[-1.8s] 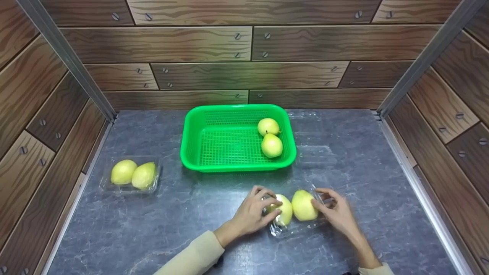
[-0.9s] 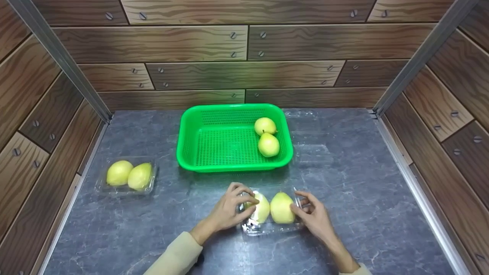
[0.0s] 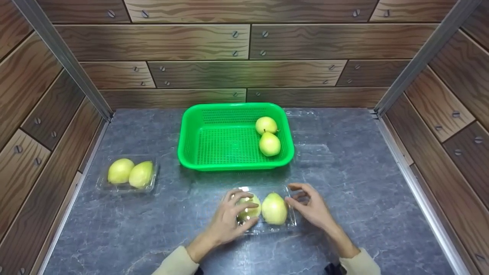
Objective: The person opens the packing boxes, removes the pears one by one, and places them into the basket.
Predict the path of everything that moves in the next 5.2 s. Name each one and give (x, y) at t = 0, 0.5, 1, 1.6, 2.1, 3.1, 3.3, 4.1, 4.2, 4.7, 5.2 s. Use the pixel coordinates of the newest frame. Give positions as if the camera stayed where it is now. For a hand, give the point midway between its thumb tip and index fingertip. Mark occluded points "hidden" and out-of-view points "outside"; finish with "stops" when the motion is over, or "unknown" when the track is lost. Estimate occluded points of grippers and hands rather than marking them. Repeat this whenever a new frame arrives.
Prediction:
clear plastic clamshell box: (264, 209) (264, 210) (261, 209) (256, 211) (254, 212) (251, 209) stops
yellow pear: (274, 209) (274, 209) (270, 212) (265, 217) (263, 219) stops
yellow pear: (249, 207) (249, 208) (247, 205) (245, 201) (245, 200) (244, 196) stops
left hand: (264, 215) (271, 228) (263, 225) (252, 224) (245, 220) (231, 210) (234, 213) (241, 220) (242, 221) stops
right hand: (292, 194) (286, 193) (285, 198) (286, 209) (286, 216) (280, 227) (279, 230) stops

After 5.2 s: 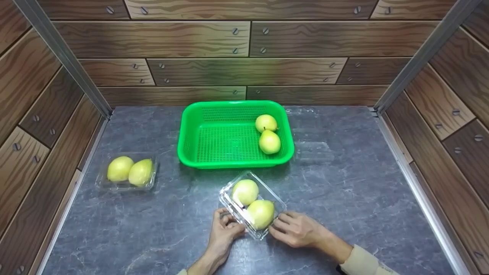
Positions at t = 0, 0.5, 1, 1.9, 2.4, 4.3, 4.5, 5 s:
right hand: (277, 231) (276, 229) (277, 226) (277, 229) (277, 230) (286, 216) (283, 215) (288, 213)

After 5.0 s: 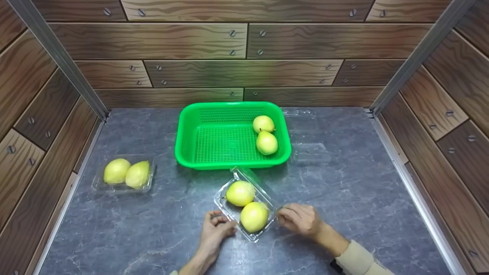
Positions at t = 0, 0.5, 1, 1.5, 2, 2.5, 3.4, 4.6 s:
yellow pear: (254, 217) (254, 217) (254, 217) (254, 219) (257, 222) (262, 223) (262, 222) (267, 227)
yellow pear: (240, 193) (240, 194) (240, 193) (239, 196) (238, 202) (239, 208) (239, 207) (241, 223)
left hand: (236, 218) (219, 199) (227, 193) (229, 198) (228, 207) (230, 216) (235, 201) (235, 222)
right hand: (285, 213) (287, 212) (288, 211) (292, 206) (295, 198) (296, 191) (296, 184) (286, 178)

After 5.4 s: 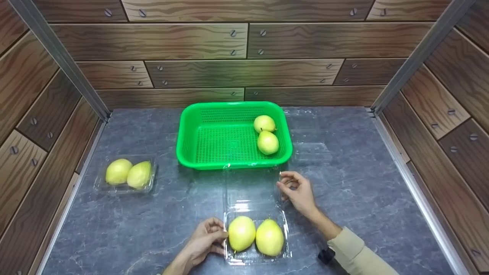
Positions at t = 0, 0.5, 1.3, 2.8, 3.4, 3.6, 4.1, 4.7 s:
right hand: (285, 182) (283, 183) (281, 185) (279, 199) (272, 221) (271, 226) (270, 235) (272, 239)

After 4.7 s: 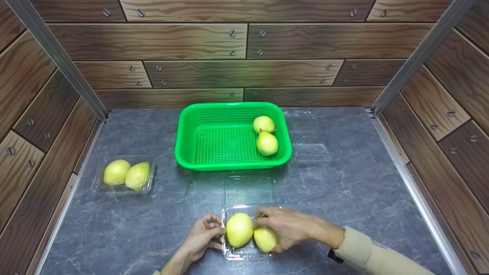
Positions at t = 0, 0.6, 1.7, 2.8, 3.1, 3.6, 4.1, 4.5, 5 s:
yellow pear: (266, 236) (266, 237) (268, 210) (257, 146) (254, 142) (245, 141) (239, 143) stops
right hand: (271, 241) (272, 241) (274, 214) (262, 153) (258, 147) (251, 147) (244, 148) (240, 145) (248, 141)

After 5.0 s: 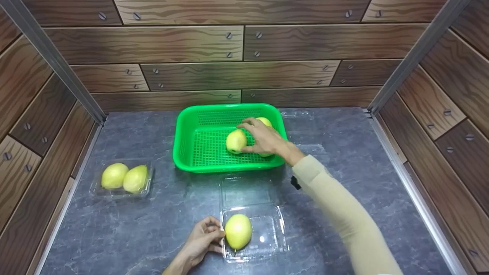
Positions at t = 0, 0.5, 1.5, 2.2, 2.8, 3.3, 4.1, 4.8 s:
yellow pear: (238, 231) (238, 231) (238, 231) (238, 231) (238, 234) (238, 234) (246, 230) (254, 211)
right hand: (246, 143) (253, 158) (257, 220) (250, 239) (245, 239) (244, 239) (253, 235) (261, 217)

